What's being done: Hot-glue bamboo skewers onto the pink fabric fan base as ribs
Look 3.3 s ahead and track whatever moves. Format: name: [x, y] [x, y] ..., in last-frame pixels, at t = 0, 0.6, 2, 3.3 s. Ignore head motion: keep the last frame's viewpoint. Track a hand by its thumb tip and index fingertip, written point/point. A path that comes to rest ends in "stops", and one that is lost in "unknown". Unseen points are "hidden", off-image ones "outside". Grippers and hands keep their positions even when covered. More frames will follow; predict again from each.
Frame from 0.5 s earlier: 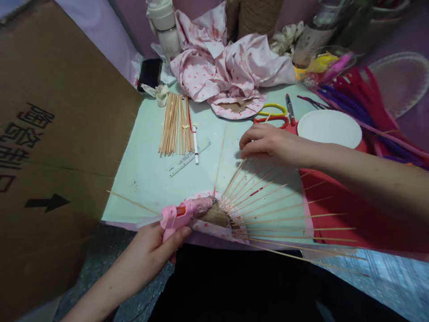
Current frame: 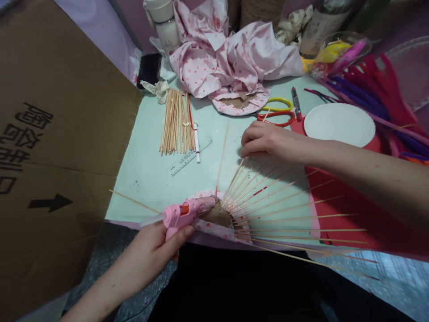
pink hot glue gun: [184, 214] [189, 206] [189, 210] [183, 219]
bamboo skewer: [244, 158] [259, 136] [252, 155] [239, 161]
left hand: [190, 226]/[177, 252] [195, 218]/[179, 243] [195, 222]/[184, 250] [189, 233]/[175, 257]
right hand: [246, 152]/[243, 159] [267, 126]/[260, 134] [264, 140]/[257, 147] [239, 160]/[237, 166]

